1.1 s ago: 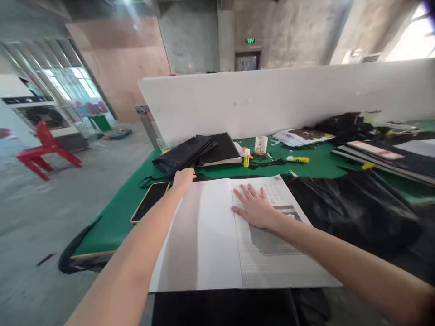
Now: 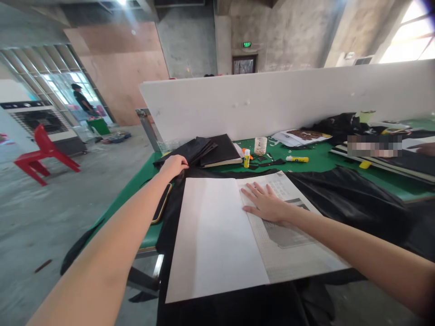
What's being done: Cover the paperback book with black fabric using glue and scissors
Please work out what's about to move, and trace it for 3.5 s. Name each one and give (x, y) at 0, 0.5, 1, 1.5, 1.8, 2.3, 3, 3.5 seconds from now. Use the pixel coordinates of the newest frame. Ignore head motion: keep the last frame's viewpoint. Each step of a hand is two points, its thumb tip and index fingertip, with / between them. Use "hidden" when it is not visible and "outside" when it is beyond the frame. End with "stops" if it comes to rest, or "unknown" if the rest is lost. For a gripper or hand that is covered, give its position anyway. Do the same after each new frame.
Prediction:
black fabric sheet: (333, 206) (326, 204) (330, 204) (333, 204) (328, 207) (338, 207) (338, 210) (345, 228)
left hand: (188, 166)/(188, 166) (180, 163)/(179, 162) (177, 162)/(177, 158) (152, 289)/(153, 280) (172, 267)/(164, 253) (162, 275)/(165, 272) (212, 271)/(213, 246) (241, 254)/(241, 232)

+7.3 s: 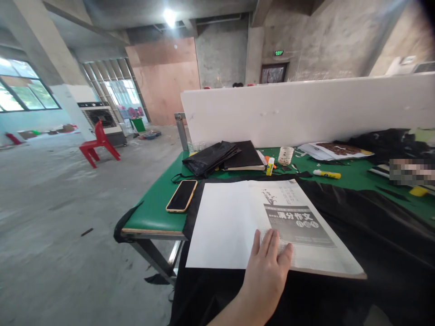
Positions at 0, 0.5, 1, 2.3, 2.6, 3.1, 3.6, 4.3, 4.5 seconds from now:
black fabric sheet: hidden hidden (397, 238) (397, 238) (397, 238) (375, 239) (370, 239) (352, 225) (352, 225)
left hand: (282, 257)/(291, 245) (282, 262)/(293, 247) (172, 261)/(175, 260) (176, 252)/(172, 238) (195, 223)/(195, 211) (223, 199)/(217, 189) (225, 201)/(219, 189) (213, 204)/(211, 196) (178, 242)/(180, 249)

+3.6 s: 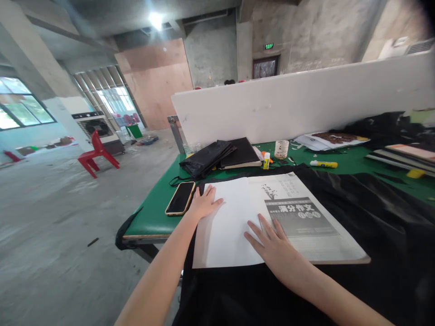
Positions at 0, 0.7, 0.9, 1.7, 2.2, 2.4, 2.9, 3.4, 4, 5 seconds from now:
black fabric sheet: (364, 225) (344, 212) (344, 212) (325, 203) (332, 201) (336, 204) (334, 206) (345, 208) (350, 210) (348, 213)
left hand: (223, 200)/(216, 189) (209, 204)/(207, 196) (178, 244)/(181, 251) (188, 248)/(193, 255) (181, 252)/(184, 251) (182, 274)/(185, 274) (170, 276)/(173, 292) (169, 283)/(175, 293) (166, 279)/(170, 283) (175, 244)/(185, 244)
right hand: (262, 247)/(246, 235) (238, 216)/(233, 195) (220, 207)/(217, 192) unknown

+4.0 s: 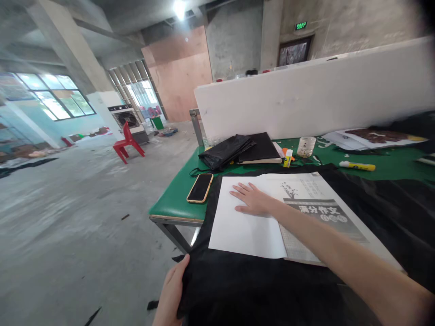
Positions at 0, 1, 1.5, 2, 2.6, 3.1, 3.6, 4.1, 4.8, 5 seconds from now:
black fabric sheet: (387, 219) (384, 222) (401, 232) (401, 232) (401, 232) (401, 232) (401, 233) (398, 230) (391, 227) (394, 230)
left hand: (189, 256)/(192, 260) (196, 228)/(205, 229) (218, 204)/(216, 196) (254, 182)/(251, 178) (252, 183)/(250, 178) (206, 229)/(206, 225) (211, 249)/(205, 239) (212, 256)/(222, 239) (220, 252)/(223, 241) (223, 221)/(229, 216)
right hand: (237, 209)/(230, 193) (240, 213)/(235, 196) (242, 217)/(235, 198) (241, 218)/(235, 197) (244, 220)/(236, 199) (244, 220)/(236, 200) unknown

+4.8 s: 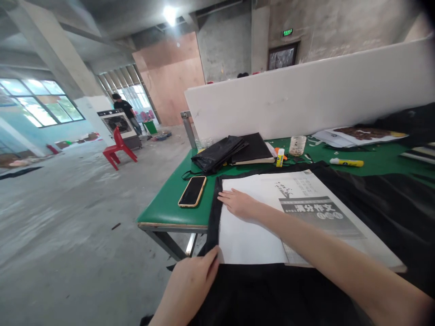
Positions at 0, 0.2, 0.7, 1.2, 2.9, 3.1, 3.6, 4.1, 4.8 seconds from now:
black fabric sheet: (384, 222) (387, 224) (390, 221) (363, 208) (360, 199) (353, 197) (349, 192) (344, 189) (344, 187)
yellow glue stick: (280, 158) (280, 158) (280, 158) (280, 158) (278, 155) (271, 145) (230, 149) (222, 164) (224, 167)
left hand: (212, 259)/(216, 247) (214, 225)/(220, 219) (229, 191)/(229, 187) (234, 195)/(229, 185) (221, 187)/(222, 180) (221, 186)/(220, 175) (222, 185)/(223, 185) (227, 188)/(227, 187) (225, 210)/(225, 197)
right hand: (228, 205)/(218, 199) (228, 206)/(219, 199) (234, 192)/(231, 196) (222, 177)/(224, 174) (276, 155)/(281, 155) (268, 148)/(271, 145) (233, 150)/(230, 149) (218, 167)/(219, 166) (219, 169)/(219, 167)

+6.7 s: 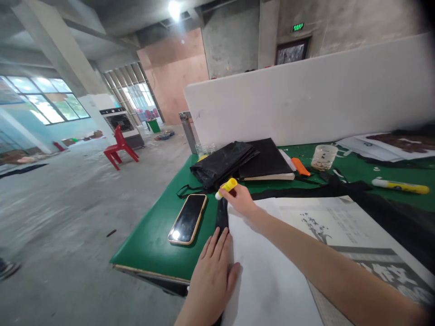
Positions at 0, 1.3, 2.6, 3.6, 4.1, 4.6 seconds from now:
black fabric sheet: (401, 226) (388, 221) (388, 220) (391, 221) (395, 221) (395, 222)
yellow glue stick: (226, 188) (239, 181) (226, 191) (237, 181) stops
right hand: (222, 191)/(224, 193) (236, 180)/(236, 185) (225, 194)/(220, 185) (237, 187)/(231, 183) (237, 186)/(230, 181) (236, 189)/(229, 188)

